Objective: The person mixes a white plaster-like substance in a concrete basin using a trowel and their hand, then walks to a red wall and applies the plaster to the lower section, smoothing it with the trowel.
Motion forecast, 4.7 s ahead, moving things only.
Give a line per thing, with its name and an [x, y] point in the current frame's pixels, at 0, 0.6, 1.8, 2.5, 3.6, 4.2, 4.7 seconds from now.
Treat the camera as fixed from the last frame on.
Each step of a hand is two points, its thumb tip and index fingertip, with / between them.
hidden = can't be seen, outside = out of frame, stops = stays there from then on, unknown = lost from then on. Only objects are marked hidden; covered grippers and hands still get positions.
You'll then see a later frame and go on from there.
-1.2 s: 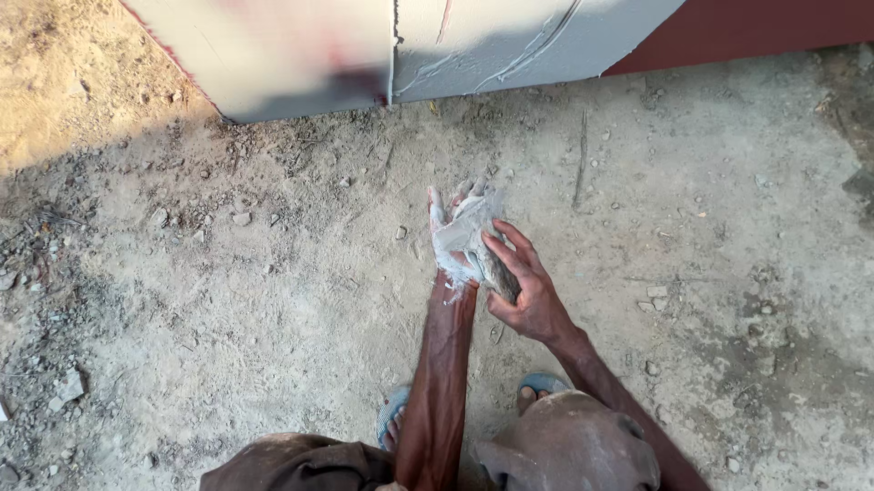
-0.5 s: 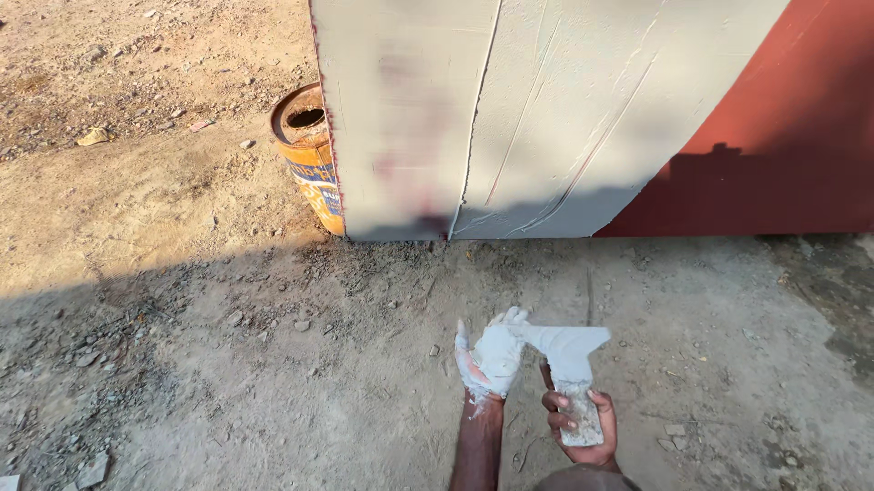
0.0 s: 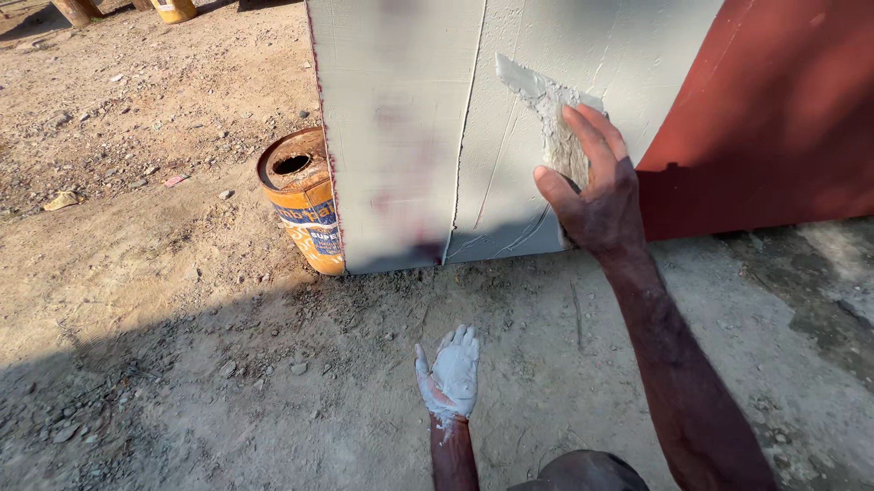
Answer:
plaster-coated putty trowel: [560, 120] [524, 29] [525, 335] [545, 385] [643, 357] [722, 84] [670, 159]
left hand: [413, 341]/[450, 320] [405, 352]/[442, 331] [430, 320]/[466, 311] [431, 338]/[469, 306] [486, 310]/[522, 313] [481, 379]/[518, 381] [499, 395]/[532, 396]
right hand: [549, 177]/[571, 127] [510, 50]/outside [538, 347]/[523, 324] [566, 418]/[550, 368] [680, 375]/[636, 363] [714, 93]/[730, 78] unknown

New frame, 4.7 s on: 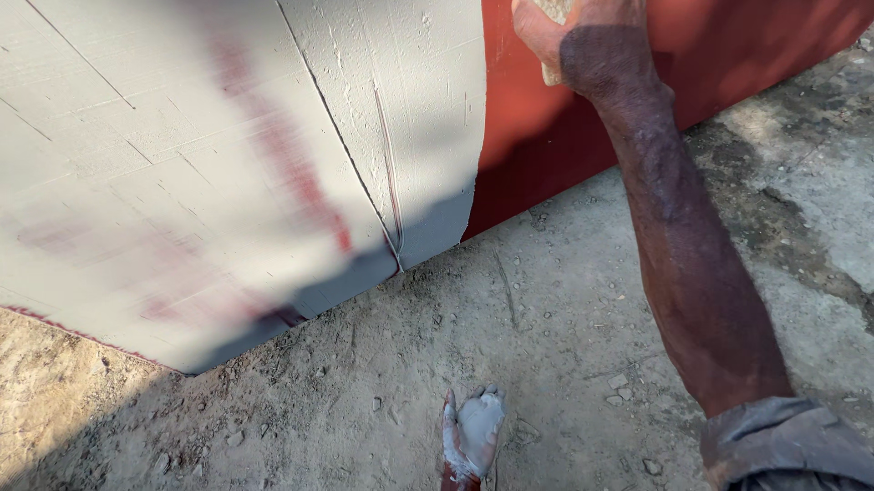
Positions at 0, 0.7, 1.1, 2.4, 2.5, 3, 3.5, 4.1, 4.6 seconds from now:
plaster-coated putty trowel: [532, 100] [514, 195] [552, 329] [540, 161] [539, 147] [494, 239] [479, 324] [519, 358] [581, 309]
left hand: [447, 394]/[481, 382] [392, 310]/[428, 284] [460, 277]/[509, 263] [450, 378]/[475, 366] [440, 383]/[466, 368] [389, 401]/[418, 380] [412, 329]/[441, 319] [372, 357]/[406, 312] [382, 372]/[423, 320]

